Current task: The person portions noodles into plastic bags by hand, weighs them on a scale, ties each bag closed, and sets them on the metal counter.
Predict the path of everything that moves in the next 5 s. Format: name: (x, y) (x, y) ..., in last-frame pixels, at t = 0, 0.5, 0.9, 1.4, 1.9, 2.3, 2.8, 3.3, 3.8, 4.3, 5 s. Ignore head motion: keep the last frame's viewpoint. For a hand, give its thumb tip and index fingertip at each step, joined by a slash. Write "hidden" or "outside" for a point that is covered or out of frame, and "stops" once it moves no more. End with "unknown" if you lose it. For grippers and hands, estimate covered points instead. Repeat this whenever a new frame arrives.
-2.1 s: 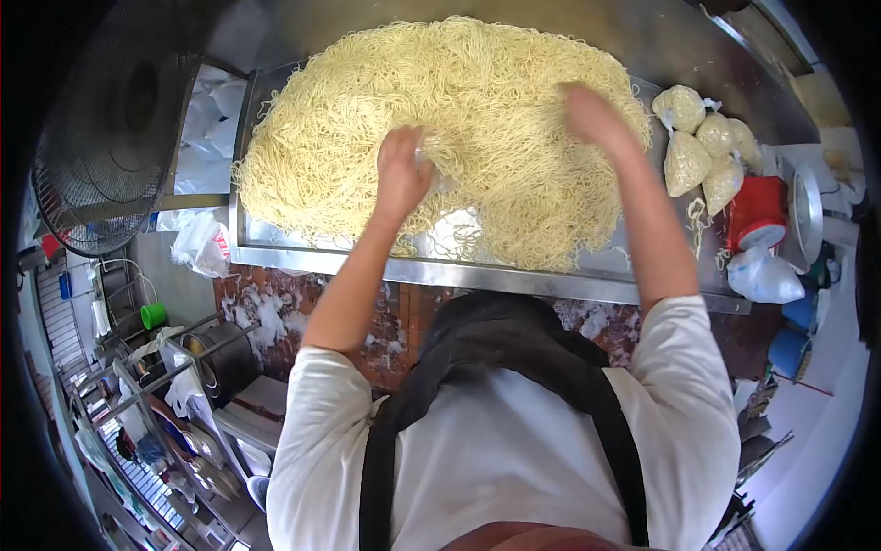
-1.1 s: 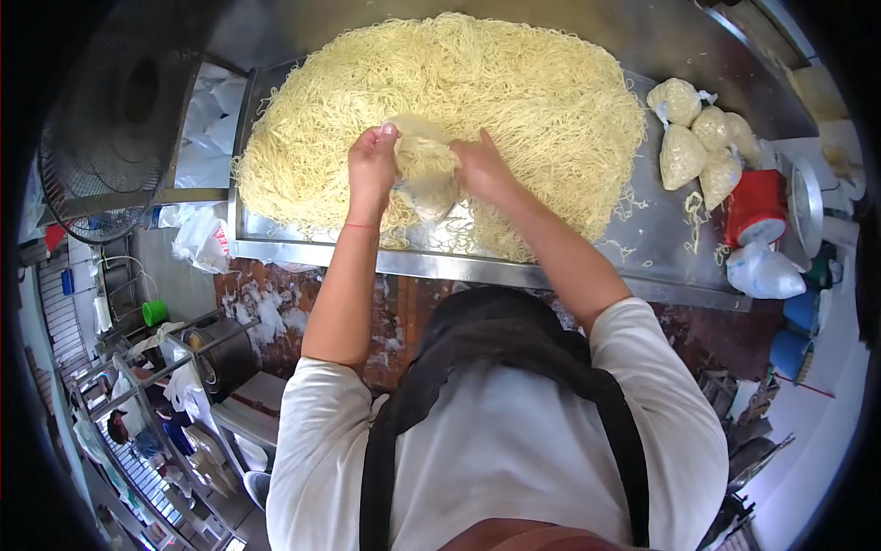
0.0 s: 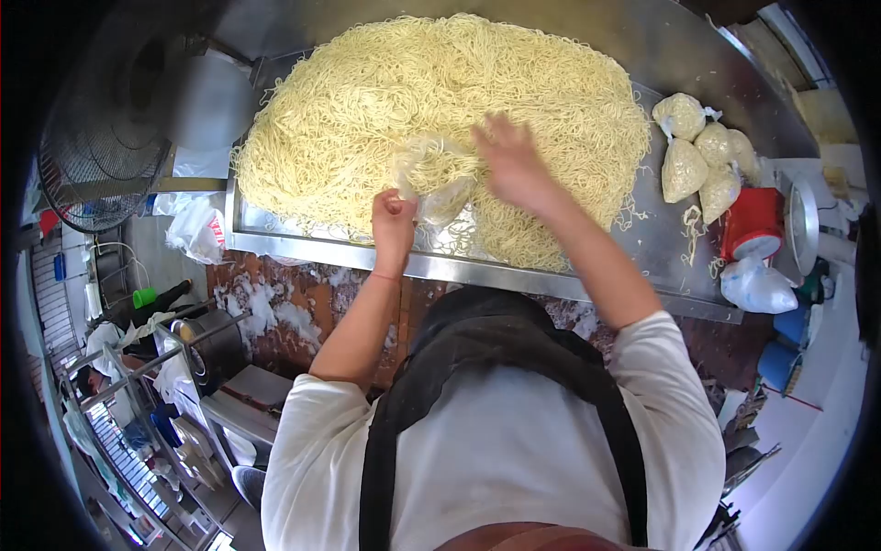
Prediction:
clear plastic noodle bag: (438, 182) (437, 185) (422, 176) (419, 192) (423, 170) (415, 173) (433, 195) (424, 201) (448, 209) (676, 263) (829, 271)
left hand: (414, 198)/(401, 193) (417, 159)/(394, 161) (363, 155)/(368, 156) (373, 195)/(377, 193) (374, 150)/(390, 153) (370, 154)/(380, 153) (408, 191)/(404, 181) (391, 183)/(402, 183) (387, 221)/(392, 211) (657, 234)/(657, 237) (842, 240)/(837, 229)
right hand: (506, 163)/(479, 129) (454, 168)/(450, 164) (471, 167)/(475, 162) (725, 52)/(711, 40) (460, 165)/(452, 130) (445, 166)/(444, 160) (551, 68)/(534, 75) (481, 160)/(479, 119) (509, 186)/(492, 173) (711, 257)/(706, 250) (847, 289)/(850, 281)

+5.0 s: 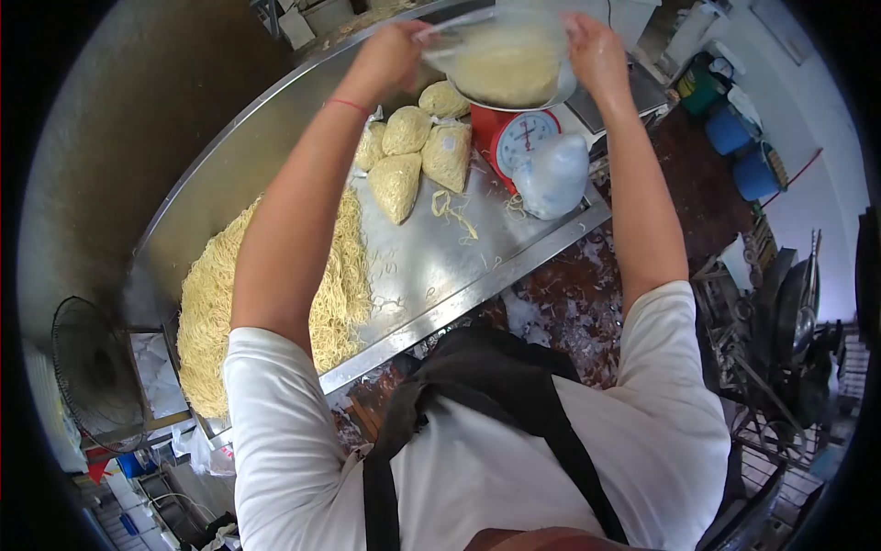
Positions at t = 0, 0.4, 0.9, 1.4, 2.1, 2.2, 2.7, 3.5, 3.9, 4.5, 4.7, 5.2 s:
clear plastic noodle bag: (504, 66) (508, 74) (511, 75) (444, 195) (409, 271) (405, 277) (407, 289) (393, 260) (400, 253) (396, 246) (397, 245) (400, 258)
left hand: (431, 37)/(434, 38) (458, 21)/(457, 26) (461, 48)/(461, 50) (360, 189)/(376, 198) (385, 271)/(369, 239) (392, 272)/(387, 249) (365, 271)/(369, 262) (393, 279)/(398, 283) (381, 267)/(387, 262) (379, 259)/(381, 255) (373, 260)/(368, 247) (385, 253)/(386, 247)
right hand: (571, 28)/(565, 18) (575, 47)/(584, 35) (552, 46)/(572, 37) (488, 173)/(484, 161) (389, 267)/(388, 253) (372, 281)/(374, 258) (390, 270)/(391, 263) (405, 276)/(401, 274) (387, 249)/(386, 245) (381, 258)/(377, 251) (382, 256)/(376, 252) (390, 257)/(382, 251)

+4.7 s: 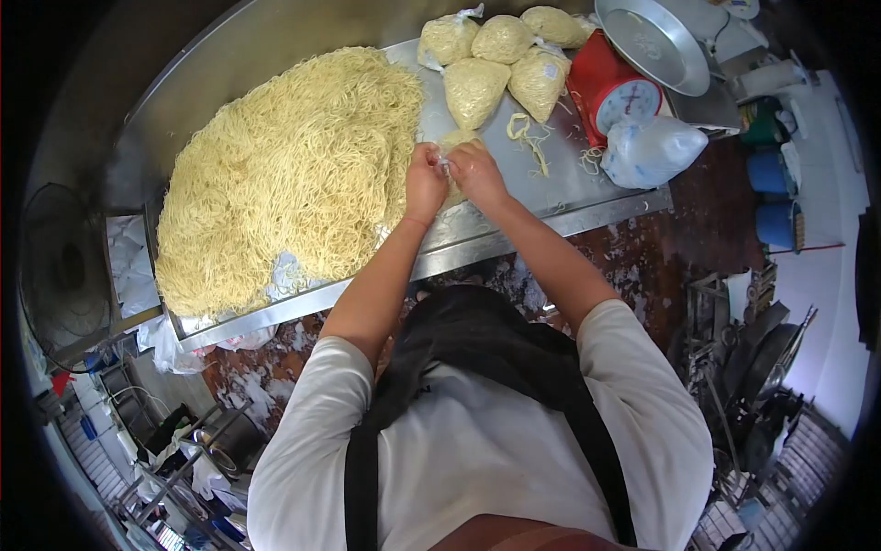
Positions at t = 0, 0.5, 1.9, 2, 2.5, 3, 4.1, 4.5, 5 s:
clear plastic noodle bag: (458, 156) (458, 171) (478, 28) stops
clear plastic noodle bag: hidden hidden hidden hidden hidden (713, 157) (469, 201) (289, 218) (196, 201)
small clump of noodle scraps: (526, 136) (526, 136) (568, 202) (580, 193) (588, 187) stops
left hand: (437, 166)/(436, 149) (455, 163)/(457, 156) (473, 148)/(459, 124) (471, 153)/(458, 130) (513, 170)/(505, 144) (519, 175)/(518, 161) (470, 207)/(437, 158) (237, 226)/(240, 214) (157, 206)/(163, 202)
right hand: (455, 165)/(450, 158) (465, 170)/(459, 161) (580, 207)/(574, 203) (596, 198)/(593, 192) (701, 141)/(707, 137) (753, 135)/(747, 130) (452, 188)/(455, 174) (308, 163)/(301, 129) (238, 145)/(240, 109)

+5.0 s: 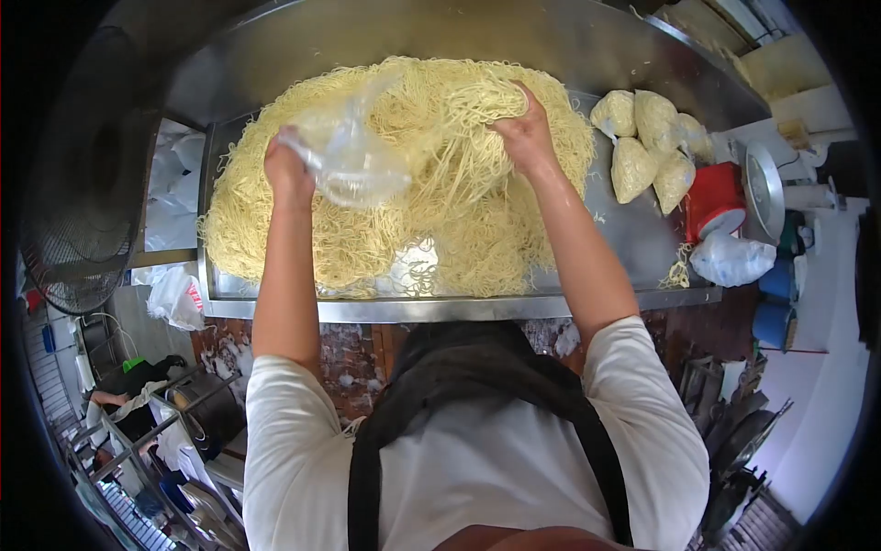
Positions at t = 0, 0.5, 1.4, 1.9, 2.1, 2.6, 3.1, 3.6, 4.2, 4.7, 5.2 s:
clear plastic noodle bag: (347, 149) (433, 59) (370, 145) (355, 155) (344, 168) (358, 201) (261, 193) (311, 188) (340, 196) (307, 181) (320, 187)
handful of yellow noodles: (475, 124) (411, 172) (376, 151) (366, 158) (349, 170) (366, 196) (285, 173) (311, 188) (339, 192) (313, 182) (325, 186)
left hand: (285, 128)/(294, 127) (391, 64)/(371, 62) (397, 189)/(395, 188) (401, 178)/(398, 178) (407, 174)/(402, 171) (351, 194)/(354, 165) (237, 180)/(239, 143) (328, 204)/(326, 188) (324, 212)/(323, 216) (306, 177)/(312, 184) (346, 202)/(346, 214)
right hand: (488, 124)/(498, 86) (413, 166)/(404, 113) (369, 145)/(372, 114) (372, 150)/(369, 140) (372, 188)/(365, 175) (397, 190)/(389, 143) (526, 123)/(516, 104) (379, 195)/(354, 184) (365, 229)/(346, 195) (337, 231)/(330, 208) (358, 209)/(358, 198)

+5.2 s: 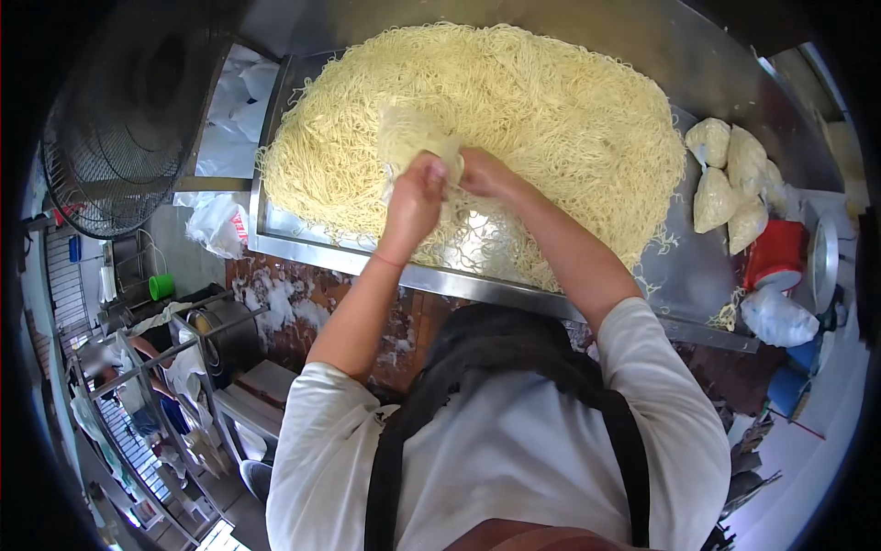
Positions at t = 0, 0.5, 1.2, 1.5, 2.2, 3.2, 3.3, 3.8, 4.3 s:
clear plastic noodle bag: (417, 142) (414, 170) (404, 169) (401, 170) (330, 169) (446, 163) (440, 165) (460, 192) (464, 193)
handful of yellow noodles: (417, 142) (421, 165) (414, 169) (423, 179) (339, 119) (445, 160) (441, 162) (460, 188) (464, 189)
left hand: (444, 165)/(440, 178) (388, 144)/(393, 150) (419, 189)/(427, 155) (422, 171)/(425, 155) (299, 119)/(307, 39) (450, 196)/(434, 184) (421, 176)/(425, 177) (412, 158)/(421, 168) (418, 148)/(421, 152)
right hand: (445, 172)/(446, 161) (439, 183)/(436, 168) (475, 191)/(467, 175) (466, 201)/(460, 169) (484, 120)/(487, 96) (486, 181)/(481, 158) (479, 182)/(476, 163) (499, 201)/(497, 170) (506, 195)/(504, 163)

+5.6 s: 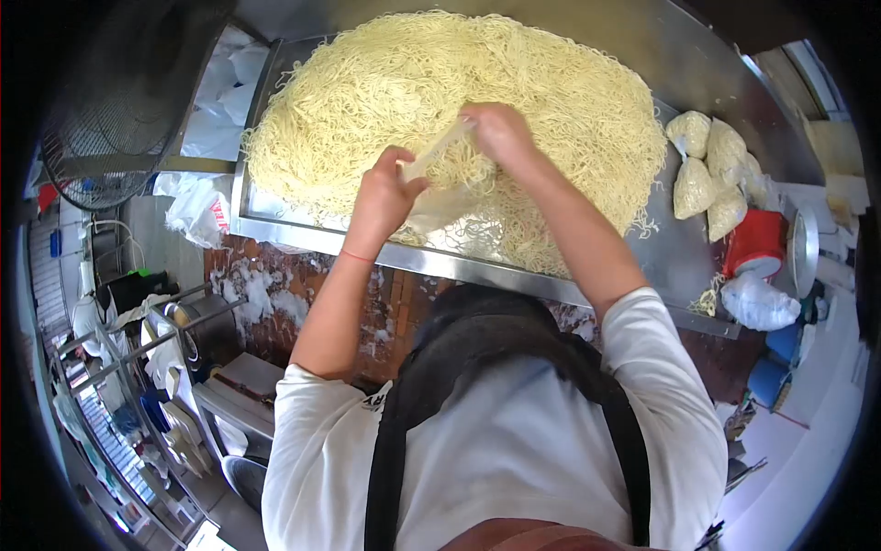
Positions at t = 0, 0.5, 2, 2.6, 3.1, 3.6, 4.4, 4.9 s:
clear plastic noodle bag: (443, 179) (652, 251) (825, 296) (826, 297) (826, 299) (828, 308) (703, 292) (674, 274)
handful of yellow noodles: (447, 176) (647, 252) (821, 297) (823, 298) (822, 301) (825, 309) (703, 289) (672, 277)
left hand: (419, 178)/(409, 163) (615, 233)/(620, 228) (842, 287)/(840, 263) (832, 286)/(831, 276) (834, 293)/(829, 278) (843, 294)/(840, 286) (725, 284)/(719, 278) (680, 238)/(682, 239)
right hand: (474, 133)/(465, 122) (710, 258)/(707, 220) unknown

